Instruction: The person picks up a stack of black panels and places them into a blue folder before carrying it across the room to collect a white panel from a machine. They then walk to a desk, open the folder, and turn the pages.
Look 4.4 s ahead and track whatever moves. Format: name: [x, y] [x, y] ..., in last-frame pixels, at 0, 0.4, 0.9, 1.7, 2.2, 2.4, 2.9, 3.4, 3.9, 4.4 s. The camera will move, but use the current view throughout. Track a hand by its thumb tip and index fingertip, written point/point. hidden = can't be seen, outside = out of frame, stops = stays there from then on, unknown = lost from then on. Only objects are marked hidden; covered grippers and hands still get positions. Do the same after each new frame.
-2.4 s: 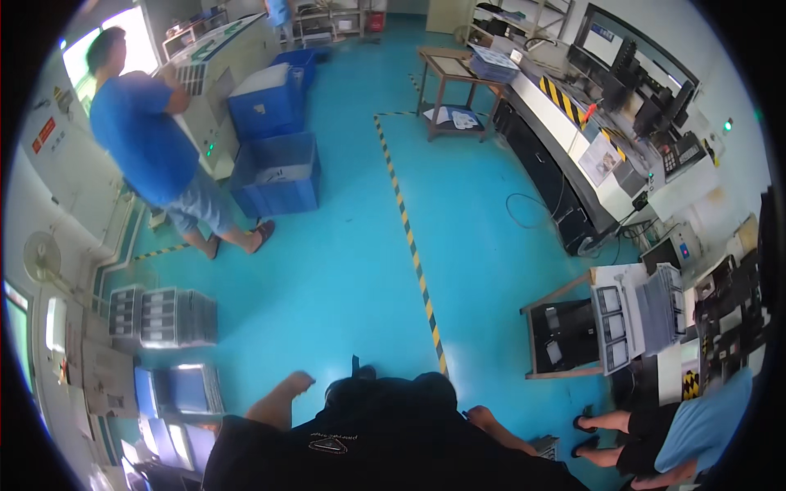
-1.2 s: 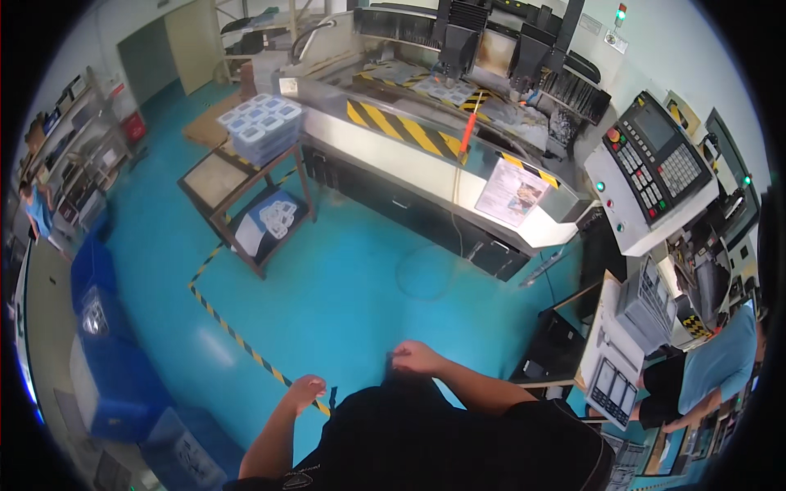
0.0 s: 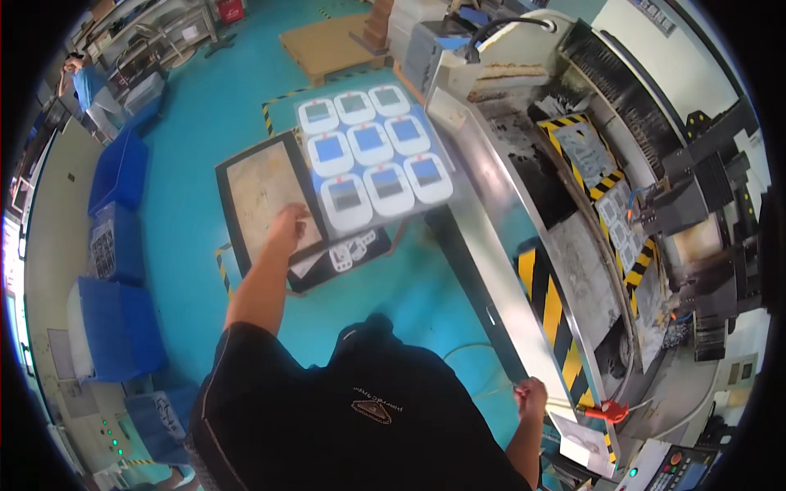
blue folder: [366, 147] [366, 147] [366, 147] [273, 201] [240, 321] [272, 341] [364, 464] outside outside outside
clear sheet printed with nine white panels: [372, 153] [366, 149] [397, 105] [443, 86] [375, 157] stops
left hand: [299, 210]/[303, 207] [306, 172]/[310, 178] [312, 165]/[314, 170] [214, 225]/[226, 217] [203, 346]/[206, 344] [229, 347]/[232, 349] [298, 411]/[305, 407] outside/[390, 487] outside outside
right hand: [530, 376]/[529, 374] [403, 266]/[398, 272] [429, 128]/[408, 128] [467, 217]/[457, 181] [387, 458]/[380, 451] outside outside/[357, 470] outside outside outside

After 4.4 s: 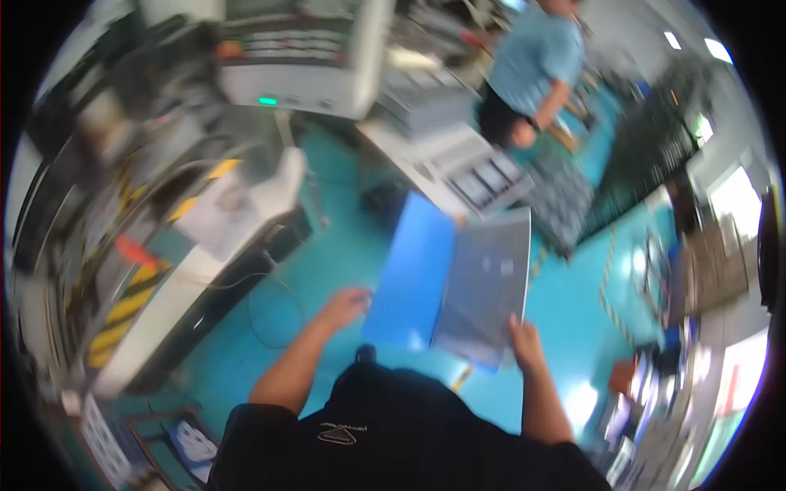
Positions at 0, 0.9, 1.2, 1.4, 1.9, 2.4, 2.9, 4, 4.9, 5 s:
blue folder: [445, 282] [658, 305] [666, 316] [677, 296] [693, 276] [709, 249] [701, 222] [687, 181] [693, 183] [694, 184]
left hand: [365, 305]/[370, 297] [609, 318]/[607, 327] [618, 300]/[617, 314] [639, 284]/[638, 297] [668, 257]/[666, 267] [676, 257]/[671, 260] [683, 225]/[678, 225] [666, 177]/[665, 178] [675, 183]/[674, 184] [676, 185]/[675, 186]
right hand: [508, 316]/[502, 324] [620, 348]/[622, 341] [660, 348]/[664, 340] [671, 329]/[674, 320] [691, 299]/[689, 299] [699, 264]/[697, 263] [694, 236]/[693, 236] [691, 197]/[690, 197] [696, 197]/[696, 199] [698, 197]/[697, 199]

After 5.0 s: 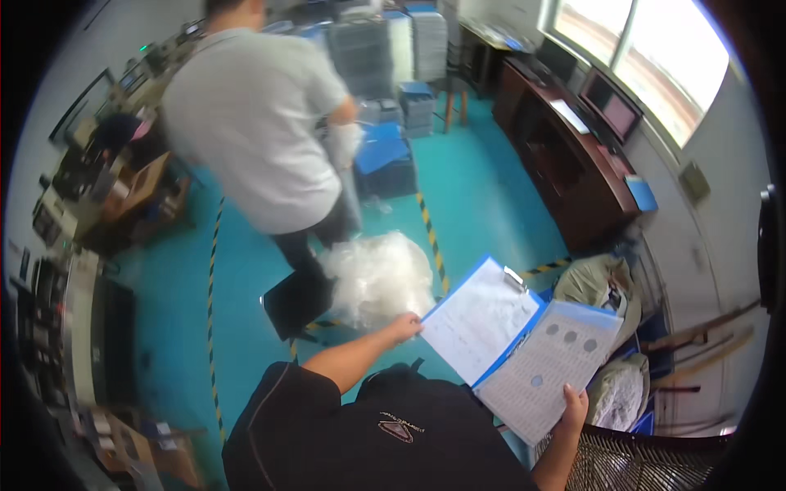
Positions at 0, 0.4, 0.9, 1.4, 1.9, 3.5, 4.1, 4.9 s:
blue folder: [513, 346] [564, 242] [565, 195] [563, 116] [560, 93] [553, 79] [554, 109] [555, 99]
left hand: [420, 328]/[419, 324] [473, 233]/[472, 232] [491, 188]/[489, 190] [512, 118]/[512, 120] [516, 96]/[515, 99] unknown
right hand: [566, 388]/[568, 373] [615, 281]/[610, 275] [609, 210]/[605, 209] [594, 120]/[592, 121] [588, 93]/[586, 95] [576, 90]/[577, 94] unknown

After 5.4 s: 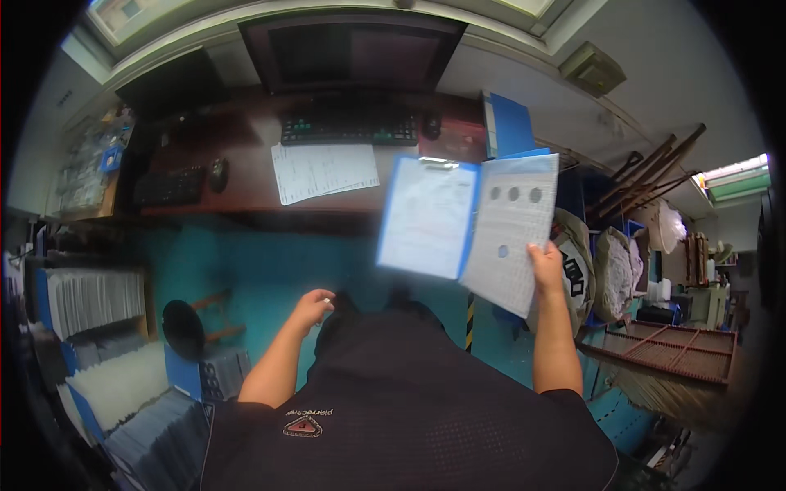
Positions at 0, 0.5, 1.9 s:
blue folder: [469, 226] [497, 180] [316, 194]
wooden stool with round black seat: [187, 328] [187, 328] [243, 324]
left hand: [329, 304]/[332, 295] [336, 256]/[332, 251] [274, 343]/[281, 356]
right hand: [529, 244]/[526, 235] [491, 193]/[497, 182] [295, 225]/[302, 226]

